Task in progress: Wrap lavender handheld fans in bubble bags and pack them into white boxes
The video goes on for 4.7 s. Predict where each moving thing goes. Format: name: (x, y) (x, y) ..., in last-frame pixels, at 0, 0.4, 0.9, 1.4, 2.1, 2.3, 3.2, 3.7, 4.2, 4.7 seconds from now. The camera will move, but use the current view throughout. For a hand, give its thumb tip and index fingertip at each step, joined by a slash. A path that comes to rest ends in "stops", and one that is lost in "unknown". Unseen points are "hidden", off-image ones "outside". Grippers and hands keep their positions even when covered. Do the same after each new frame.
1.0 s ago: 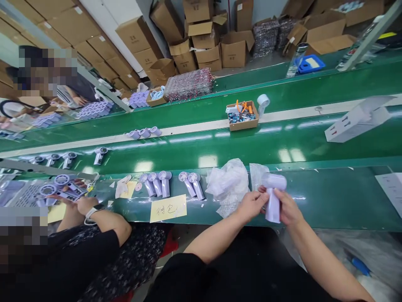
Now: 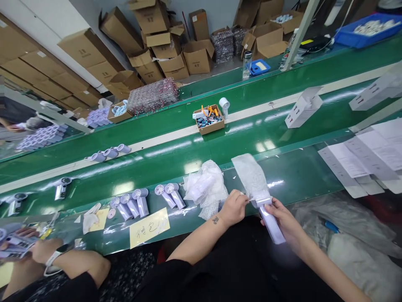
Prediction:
lavender handheld fan: (269, 218) (285, 234) (337, 203) (370, 174) (350, 148) (328, 140) (318, 133) hidden hidden hidden
lavender handheld fan: (165, 195) (165, 195) (165, 195) (165, 195) (165, 195) (165, 195) (165, 195) (166, 200) (178, 195) (238, 180)
clear bubble bag: (251, 176) (267, 188) (320, 189) (352, 177) (319, 156) (302, 149) (306, 137) hidden hidden hidden
white product box: hidden hidden hidden hidden (302, 184) (279, 170) (282, 145) (292, 135) (302, 124) (312, 112)
left hand: (249, 202)/(252, 202) (270, 212)/(271, 215) (327, 199)/(313, 199) (360, 197)/(354, 169) (304, 141)/(293, 146) (293, 144)/(289, 146) (316, 160)/(307, 154) (184, 200)/(190, 202) (183, 195)/(189, 201) (209, 191)/(203, 181)
right hand: (264, 206)/(265, 199) (278, 215)/(281, 218) (338, 204)/(331, 207) (365, 176)/(359, 180) (322, 178)/(325, 172) (305, 172)/(307, 164) (310, 144)/(313, 130) unknown

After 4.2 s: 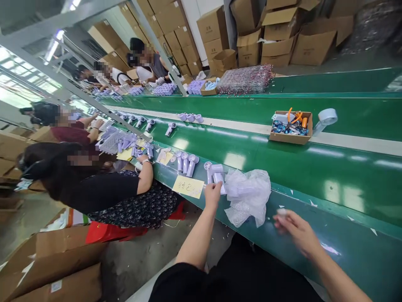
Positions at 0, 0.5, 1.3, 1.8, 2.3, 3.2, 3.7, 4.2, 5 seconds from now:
lavender handheld fan: (218, 178) (284, 210) (308, 228) (344, 243) (385, 256) (360, 237) (343, 212) (317, 233) (352, 260)
clear bubble bag: hidden hidden (279, 205) (278, 200) (314, 220) (283, 222) (294, 216) (286, 215) (295, 202)
left hand: (225, 184)/(226, 192) (247, 196)/(246, 184) (292, 224)/(295, 212) (289, 187)/(283, 187) (318, 191)/(308, 191) (272, 220)/(269, 216) (288, 226)/(280, 208) (267, 216)/(270, 203) (289, 217)/(293, 215)
right hand: (283, 216)/(279, 211) (271, 203)/(277, 202) (295, 221)/(297, 217) (338, 237)/(349, 239) (371, 240)/(378, 241) (345, 231)/(354, 228) (334, 210)/(340, 208) (316, 236)/(321, 227) (360, 269)/(348, 247)

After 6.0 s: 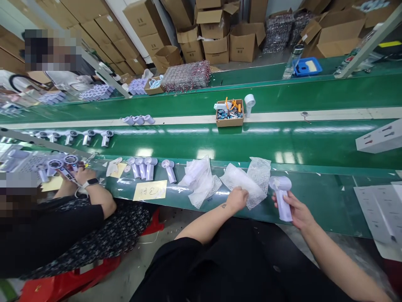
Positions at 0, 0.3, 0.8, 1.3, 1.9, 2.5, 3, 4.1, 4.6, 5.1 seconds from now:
lavender handheld fan: (282, 197) (266, 212) (265, 221) (285, 223) (287, 222) (287, 227) (312, 221) (283, 175) (322, 178) (332, 181)
clear bubble bag: (241, 183) (245, 181) (238, 184) (257, 179) (265, 177) (293, 225) (312, 219) (284, 173) (323, 177) (332, 180)
white product box: hidden hidden hidden hidden hidden hidden hidden (349, 206) (287, 186) (287, 188)
left hand: (248, 196)/(248, 197) (248, 195)/(251, 197) (249, 204)/(253, 204) (265, 189)/(264, 191) (270, 203)/(272, 202) (288, 209)/(283, 209) (314, 246)/(320, 220) (264, 150)/(259, 156) (306, 162)/(307, 162) (316, 163)/(305, 166)
right hand: (280, 198)/(278, 189) (268, 216)/(259, 197) (258, 214)/(261, 203) (282, 217)/(286, 193) (284, 210)/(283, 204) (310, 225)/(318, 240) (326, 218)/(323, 216) (360, 216)/(377, 224) (309, 199)/(320, 184) (311, 194)/(323, 182)

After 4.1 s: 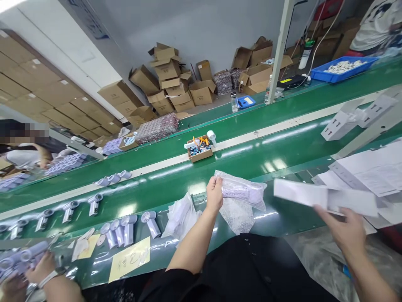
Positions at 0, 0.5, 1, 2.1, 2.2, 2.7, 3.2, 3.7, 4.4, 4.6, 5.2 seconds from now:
lavender handheld fan: (242, 192) (267, 185) (275, 185) (275, 166) (271, 145) hidden hidden hidden hidden hidden hidden
lavender handheld fan: (151, 223) (151, 223) (151, 223) (151, 223) (151, 223) (151, 223) (167, 212) (276, 207) (256, 238) (255, 235) (271, 221)
clear bubble bag: (242, 190) (268, 184) (275, 184) (275, 165) (271, 144) hidden hidden hidden hidden hidden hidden
clear bubble bag: (237, 216) (237, 216) (237, 216) (237, 216) (237, 216) (237, 216) (237, 216) (231, 213) (223, 208) (229, 211) (270, 218)
white product box: (317, 198) (266, 198) (267, 199) (269, 172) (267, 149) (274, 145) (283, 140) stops
left hand: (220, 177)/(221, 182) (252, 177)/(255, 176) (258, 174)/(255, 179) (244, 181)/(245, 179) (217, 198)/(217, 199) (150, 242)/(152, 244) (169, 218)/(174, 220) (245, 232)/(243, 229) (241, 230)/(244, 231) (243, 229)/(245, 231) (266, 222)/(266, 218)
right hand: (314, 205)/(328, 208) (276, 205)/(277, 188) (276, 200)/(279, 186) (276, 176)/(277, 160) (272, 155)/(274, 141) unknown

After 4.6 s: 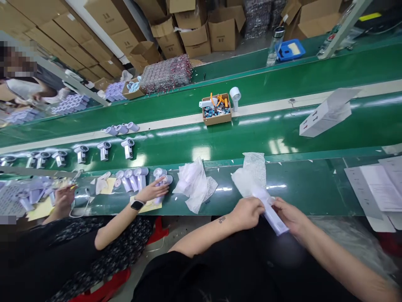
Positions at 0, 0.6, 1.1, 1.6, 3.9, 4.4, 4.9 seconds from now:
lavender handheld fan: (271, 213) (296, 206) (294, 179) (303, 153) hidden hidden hidden
lavender handheld fan: hidden (181, 180) (181, 180) (181, 180) (224, 185) (286, 210) (283, 209)
clear bubble bag: (249, 187) (294, 205) (289, 178) (303, 152) hidden hidden hidden
clear bubble bag: (255, 167) (255, 167) (255, 167) (255, 167) (255, 167) (255, 171) (260, 174)
white product box: hidden hidden (331, 196) (279, 163) (301, 118) stops
left hand: (262, 207)/(264, 209) (290, 206)/(291, 202) (285, 156)/(279, 160) (301, 149)/(293, 145) (215, 187)/(219, 190) (254, 186)/(256, 187) (263, 196)/(266, 197)
right hand: (266, 202)/(270, 199) (332, 204)/(333, 205) (352, 200)/(359, 211) (304, 170)/(312, 157) (227, 180)/(224, 176) (284, 204)/(280, 196) (275, 199)/(274, 194)

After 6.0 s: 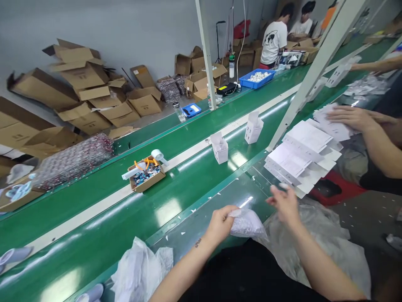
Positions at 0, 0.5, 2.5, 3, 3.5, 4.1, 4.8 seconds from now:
lavender handheld fan: (246, 224) (215, 225) hidden hidden hidden hidden hidden
lavender handheld fan: (92, 294) (92, 294) outside (186, 265) (210, 247) (214, 244) (203, 291)
clear bubble bag: (247, 224) (217, 223) hidden hidden hidden hidden hidden
clear bubble bag: (161, 265) (161, 265) (161, 265) (167, 276) (180, 272) (181, 254) (176, 246)
white product box: hidden (270, 181) (150, 210) stops
left hand: (235, 218)/(242, 212) (208, 236)/(206, 228) outside outside (156, 270)/(166, 271) (192, 270)/(193, 271) (188, 270)/(191, 266)
right hand: (271, 190)/(279, 188) (268, 191)/(277, 188) (176, 229)/(178, 226) (180, 265)/(183, 253) (204, 246)/(203, 239) (212, 241)/(212, 237) (192, 283)/(197, 254)

